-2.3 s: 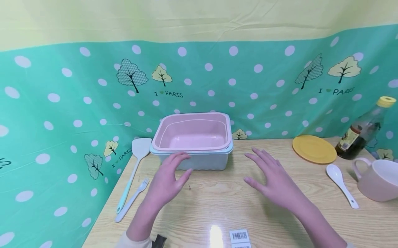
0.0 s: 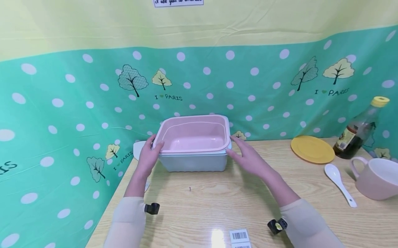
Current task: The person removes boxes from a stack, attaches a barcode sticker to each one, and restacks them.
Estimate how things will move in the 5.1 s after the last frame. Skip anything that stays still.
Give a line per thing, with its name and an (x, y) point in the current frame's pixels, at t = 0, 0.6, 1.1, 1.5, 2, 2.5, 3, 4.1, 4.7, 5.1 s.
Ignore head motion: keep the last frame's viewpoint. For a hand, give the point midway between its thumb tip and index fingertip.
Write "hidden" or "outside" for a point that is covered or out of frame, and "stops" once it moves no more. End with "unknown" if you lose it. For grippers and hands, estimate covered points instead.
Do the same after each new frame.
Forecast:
pink nested plastic basins: (193, 136) (194, 136) (193, 135) (193, 133) (192, 129) (191, 128) (191, 124) (217, 119) (239, 119) (252, 121)
left hand: (154, 138) (153, 137) (153, 136) (154, 135) (148, 128) (145, 126) (144, 121) (164, 116) (184, 115) (197, 116)
right hand: (226, 142) (227, 139) (227, 138) (226, 133) (227, 127) (228, 123) (232, 117) (266, 112) (291, 114) (306, 116)

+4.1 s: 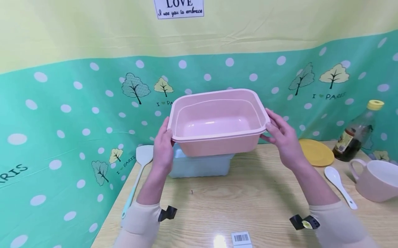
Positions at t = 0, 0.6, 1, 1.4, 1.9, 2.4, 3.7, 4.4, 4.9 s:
pink nested plastic basins: (218, 123) (239, 123) (251, 125) (263, 127) (279, 129) (288, 136) (291, 159) (287, 164) (285, 166)
left hand: (166, 121) (185, 120) (198, 120) (209, 121) (226, 123) (238, 132) (246, 154) (242, 160) (238, 163)
right hand: (265, 116) (289, 117) (303, 119) (318, 121) (336, 123) (346, 132) (342, 159) (338, 167) (338, 168)

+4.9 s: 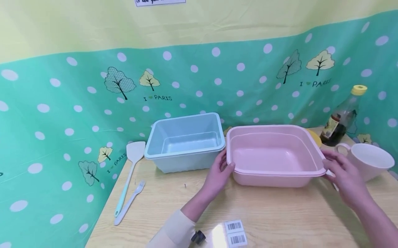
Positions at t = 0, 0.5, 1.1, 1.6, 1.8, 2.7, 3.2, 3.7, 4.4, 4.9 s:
white barcode sticker: (237, 239) (237, 239) (237, 239) (237, 239) (237, 239) (237, 239) (238, 239) (238, 239) (239, 244) (236, 229)
left hand: (228, 155) (222, 172) (225, 190) (224, 200) (224, 203) (228, 229) (231, 235) (232, 236) (235, 244) (232, 235)
right hand: (324, 155) (353, 153) (283, 176) (252, 196) (247, 202) (239, 228) (242, 235) (240, 233) (241, 242) (239, 234)

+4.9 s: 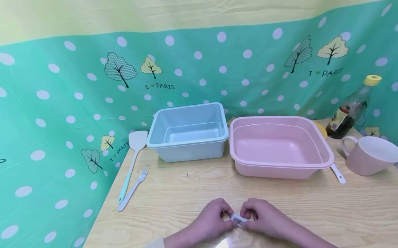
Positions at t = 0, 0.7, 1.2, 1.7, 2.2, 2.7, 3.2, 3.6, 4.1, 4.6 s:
white barcode sticker: (238, 220) (237, 199) (234, 196) (235, 197) (235, 195) (235, 194) (237, 192) (241, 188) (244, 185) (246, 185)
blue backing sheet with barcode sticker: (239, 219) (238, 198) (235, 197) (236, 198) (236, 199) (236, 200) (237, 202) (238, 205) (237, 209) (237, 222)
left hand: (234, 226) (234, 201) (235, 199) (236, 197) (233, 198) (234, 198) (234, 204) (236, 208) (236, 212) (232, 219)
right hand: (240, 225) (239, 203) (238, 198) (238, 198) (239, 199) (241, 193) (243, 190) (247, 187) (249, 184) (252, 185)

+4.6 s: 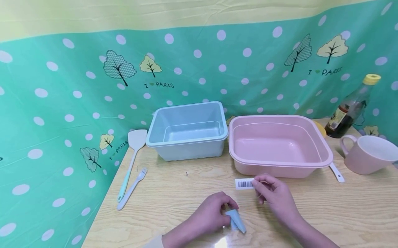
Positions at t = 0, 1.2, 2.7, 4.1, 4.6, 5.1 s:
white barcode sticker: (245, 184) (264, 182) (275, 179) (277, 174) stops
left hand: (232, 217) (254, 188) (267, 183) (266, 178) stops
right hand: (251, 184) (269, 183) (281, 182) (282, 178) stops

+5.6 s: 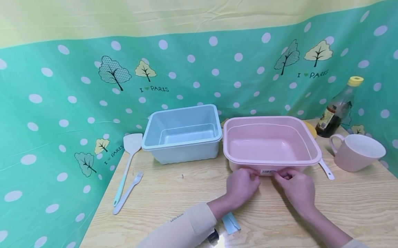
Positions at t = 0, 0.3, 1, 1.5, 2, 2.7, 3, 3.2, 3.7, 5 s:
blue backing sheet with barcode sticker: (231, 223) (231, 223) (231, 223) (231, 223) (231, 223) (231, 223) (231, 223) (231, 223) (226, 219) (234, 194)
left hand: (258, 178) (262, 179) (260, 180) (248, 181) (233, 202) (224, 206) (222, 207) (220, 206) (219, 205) (229, 200)
right hand: (275, 177) (276, 177) (268, 177) (274, 178) (249, 197) (232, 211) (226, 212) (227, 215) (231, 218) (233, 184)

